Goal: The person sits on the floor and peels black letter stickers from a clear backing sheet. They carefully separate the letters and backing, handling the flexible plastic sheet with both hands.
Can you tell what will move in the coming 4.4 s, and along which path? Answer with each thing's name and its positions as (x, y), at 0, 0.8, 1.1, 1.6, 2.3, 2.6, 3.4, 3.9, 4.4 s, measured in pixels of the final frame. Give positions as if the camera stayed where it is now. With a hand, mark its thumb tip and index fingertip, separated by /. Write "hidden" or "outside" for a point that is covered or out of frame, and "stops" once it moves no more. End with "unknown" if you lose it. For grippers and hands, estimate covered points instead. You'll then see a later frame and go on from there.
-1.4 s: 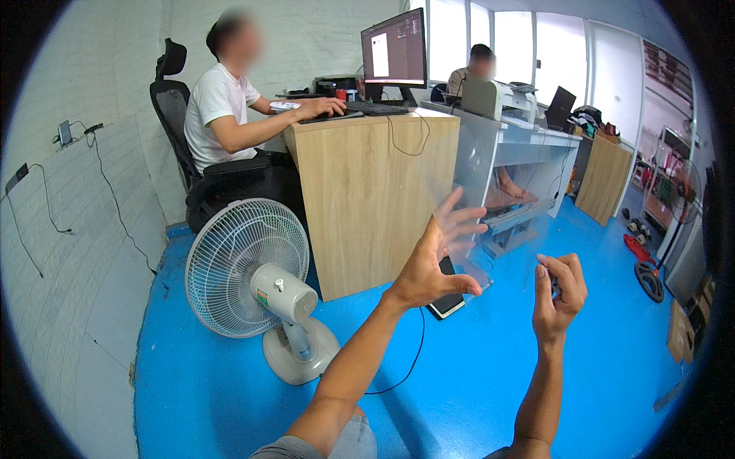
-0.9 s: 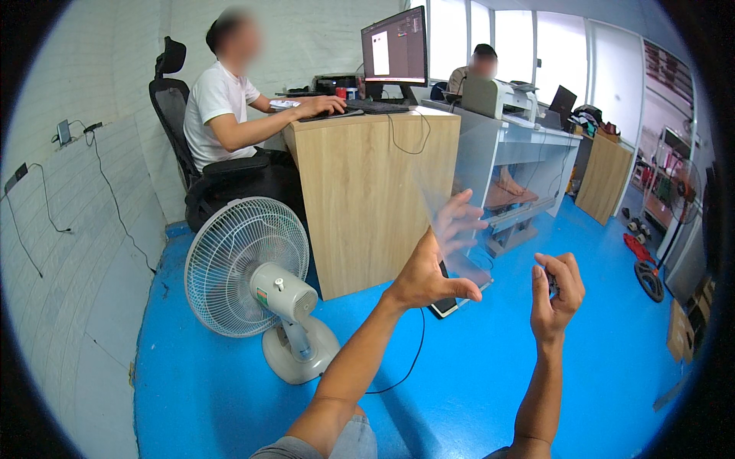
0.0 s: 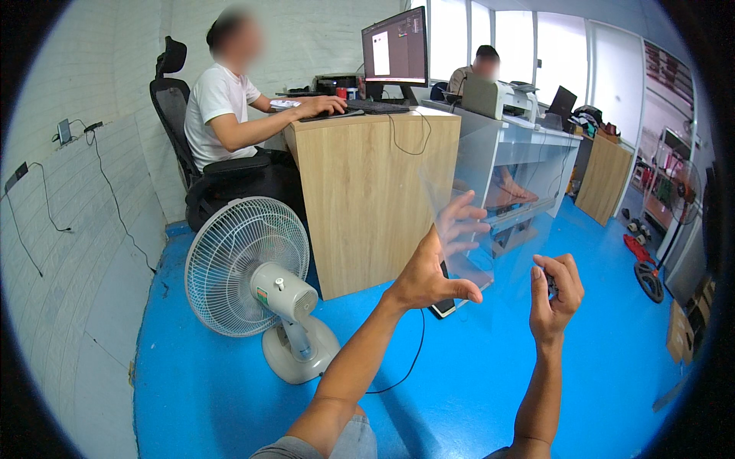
clear plastic backing sheet: (485, 225) (479, 218) (478, 215) (468, 214) (503, 211) (465, 264) (450, 366) stops
crumpled black sticker scraps: (551, 287) (553, 283) (538, 291) (532, 294) (548, 273) hidden hidden hidden hidden
left hand: (477, 309)/(464, 193) (476, 300)/(444, 182) (483, 294)/(432, 177) (487, 284)/(431, 177) (480, 294)/(460, 188) (446, 250)/(425, 226) (395, 343)/(385, 341) stops
right hand: (537, 267)/(538, 260) (536, 267)/(540, 254) (521, 272)/(521, 255) (513, 275)/(516, 265) (534, 256)/(536, 257) (505, 279)/(509, 287) (503, 363)/(506, 365) stops

